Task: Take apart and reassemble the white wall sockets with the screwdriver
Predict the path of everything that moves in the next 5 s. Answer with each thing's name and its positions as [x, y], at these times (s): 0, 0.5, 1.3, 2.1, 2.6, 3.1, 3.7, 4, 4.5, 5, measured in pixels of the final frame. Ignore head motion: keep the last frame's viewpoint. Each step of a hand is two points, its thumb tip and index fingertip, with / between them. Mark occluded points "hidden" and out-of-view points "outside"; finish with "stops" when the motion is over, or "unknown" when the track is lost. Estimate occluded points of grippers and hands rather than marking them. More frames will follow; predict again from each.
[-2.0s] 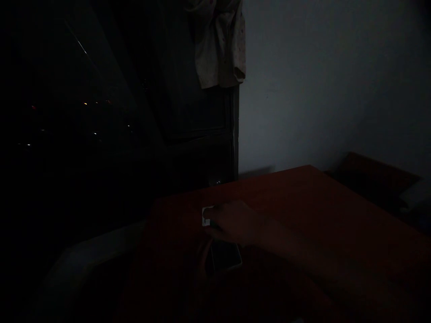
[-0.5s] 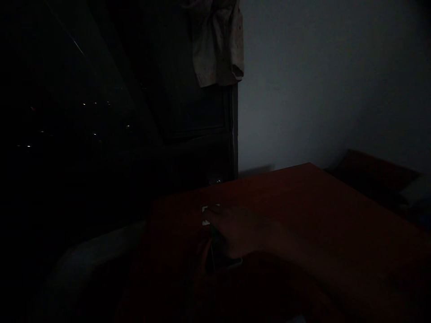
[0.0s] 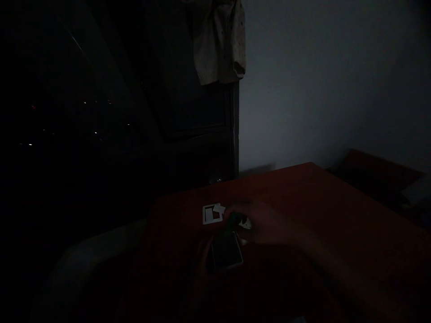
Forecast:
green-handled screwdriver: [233, 222] [275, 233] [278, 240] [284, 246] [246, 243] [246, 246] [243, 252] [249, 248] [251, 245] [255, 240]
dark switch mechanism plate: [226, 250] [227, 250] [226, 250] [227, 251] [228, 248] [230, 248] [229, 252] [232, 247] [233, 245] [235, 241]
left hand: [222, 260]/[215, 241] [212, 254]/[218, 254] [213, 254]/[219, 254] [212, 256]/[217, 257] [210, 257]/[216, 255] [214, 257]/[218, 253] [207, 264]/[210, 258] [179, 253]/[179, 249] [187, 259]/[185, 252] [187, 260]/[185, 252]
right hand: [240, 230]/[227, 223] [287, 234]/[282, 225] [286, 241]/[281, 233] [287, 229]/[282, 228] [238, 247]/[237, 247] [242, 250]/[236, 248] [243, 256]/[233, 249] [246, 250]/[241, 249] [246, 248]/[244, 247] [248, 243]/[248, 246]

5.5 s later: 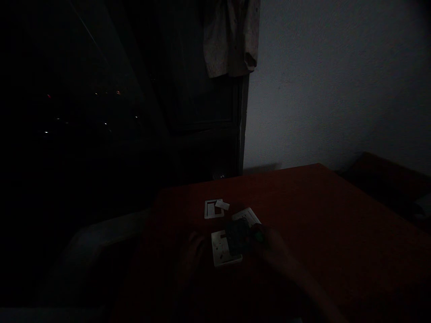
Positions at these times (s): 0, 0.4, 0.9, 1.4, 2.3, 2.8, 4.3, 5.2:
green-handled screwdriver: [258, 238] [260, 236] [264, 235] [246, 234] [235, 236] [239, 237] [255, 246] [248, 249]
white mounting box: [226, 249] [226, 249] [225, 248] [167, 205] stops
dark switch mechanism plate: [238, 237] [239, 236] [242, 233] [228, 239] [224, 245] [223, 246] stops
white switch rocker: [222, 205] [222, 205] [222, 205] [222, 205] [222, 205] [222, 205] [225, 204] [223, 238]
left hand: [201, 244]/[207, 242] [191, 253]/[198, 247] [230, 262]/[224, 231] [177, 209]/[170, 204] [222, 259]/[219, 228] [221, 260]/[221, 231] [231, 208]/[219, 197] [220, 249]/[225, 224]
right hand: [251, 240]/[250, 242] [251, 239]/[251, 241] [255, 237]/[254, 239] [239, 243]/[237, 242] [230, 247]/[227, 245] [236, 245]/[232, 242] [255, 257]/[253, 247] [246, 256]/[242, 254]

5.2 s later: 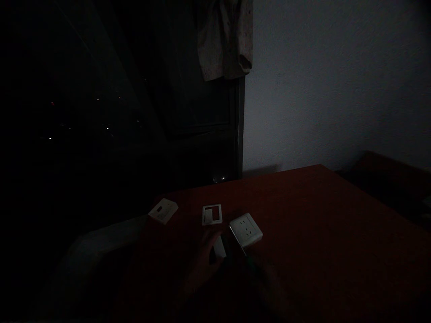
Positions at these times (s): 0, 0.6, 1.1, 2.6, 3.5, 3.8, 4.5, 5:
green-handled screwdriver: [247, 258] [234, 253] stops
dark switch mechanism plate: [222, 257] [223, 258] [222, 260] [222, 268] [222, 265] stops
white switch rocker: [220, 248] [221, 253] [222, 255] [226, 268] [227, 263] stops
white switch rocker: [209, 215] [209, 215] [209, 215] [209, 215] [209, 215] [209, 215] [208, 216] [213, 258]
left hand: [218, 258]/[223, 232] [221, 263]/[226, 238] [223, 268]/[226, 243] [221, 260]/[221, 249] [208, 229]/[209, 221] [211, 228]/[212, 221] [210, 224]/[215, 209] [214, 272]/[216, 242]
right hand: [244, 266]/[241, 264] [235, 261]/[230, 256] [231, 261]/[229, 258] [233, 270]/[232, 258] [233, 264]/[233, 256] [231, 263]/[233, 256] stops

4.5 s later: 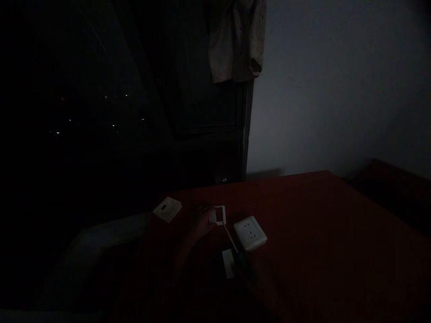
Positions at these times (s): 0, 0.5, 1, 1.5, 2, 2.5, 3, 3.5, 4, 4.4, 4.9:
green-handled screwdriver: [238, 254] [239, 255] [239, 255] [239, 255] [239, 257] [238, 254] [249, 261] [249, 261] [250, 261] [244, 260] [239, 261]
white switch rocker: [212, 216] [216, 259] [219, 264] [219, 268] [219, 268] [217, 265] [218, 266] stops
thin white switch frame: [217, 215] [217, 215] [217, 215] [217, 215] [217, 215] [217, 215] [217, 215] [218, 222] [227, 263] stops
left hand: [214, 224]/[218, 210] [216, 273]/[219, 243] [218, 269]/[218, 248] [216, 265]/[211, 251] [216, 267]/[211, 251] [213, 262]/[209, 248] [216, 225]/[216, 205] [219, 232]/[217, 210] [223, 284]/[221, 245] stops
right hand: [235, 265]/[235, 261] [236, 265]/[234, 261] [237, 265]/[235, 262] [236, 263]/[235, 260] [234, 264]/[236, 260] [235, 263]/[234, 261] [245, 270]/[245, 263] [245, 268]/[243, 264] [245, 264]/[242, 268] [243, 269]/[240, 264] [242, 270]/[236, 257]

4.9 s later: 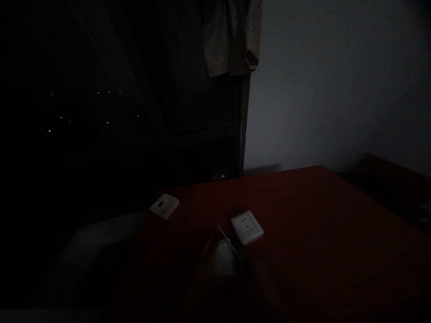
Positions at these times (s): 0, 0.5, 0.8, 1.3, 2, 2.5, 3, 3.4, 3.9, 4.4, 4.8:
green-handled screwdriver: [236, 255] [242, 254] [245, 253] [244, 253] [267, 223] [249, 237] [271, 278] [270, 281] [267, 288] [263, 278] [271, 280]
white switch rocker: [228, 257] [229, 259] [224, 253] [199, 243] [163, 228] stops
white switch rocker: [219, 259] [220, 260] [215, 255] [190, 244] [154, 227] stops
thin white switch frame: [224, 257] [225, 258] [220, 253] [195, 242] [158, 227] stops
white wall socket: [247, 228] [247, 228] [247, 228] [247, 228] [246, 228] [234, 240] [232, 243] stops
white socket cover frame: hidden hidden hidden hidden [246, 228] [234, 241] stops
left hand: [220, 277]/[217, 242] [219, 281]/[220, 242] [215, 249]/[212, 237] unknown
right hand: [239, 263]/[233, 251] [241, 262]/[237, 255] [243, 263]/[241, 252] [244, 266]/[243, 253] [264, 228]/[262, 231] [245, 242]/[244, 244] [283, 298]/[273, 273] [280, 304]/[270, 273] [272, 297]/[266, 278] [268, 293]/[261, 268] [279, 281]/[269, 279]

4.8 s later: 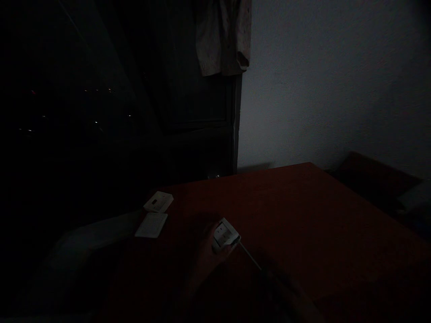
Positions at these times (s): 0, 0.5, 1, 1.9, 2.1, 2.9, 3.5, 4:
green-handled screwdriver: [262, 270] [260, 258] [261, 259] [272, 233] [275, 221] [250, 211] [236, 211] [243, 210]
white socket cover frame: [226, 234] [209, 212] stops
left hand: [225, 245]/[221, 222] [208, 222]/[213, 201] [214, 222]/[217, 209] [232, 255]/[228, 226] [233, 254]/[228, 226] stops
right hand: [269, 269]/[260, 270] [262, 265]/[257, 249] [265, 267]/[260, 255] [282, 240]/[273, 227] [271, 221]/[272, 212] [240, 211]/[247, 210] [234, 217]/[230, 204] [237, 204]/[244, 201]

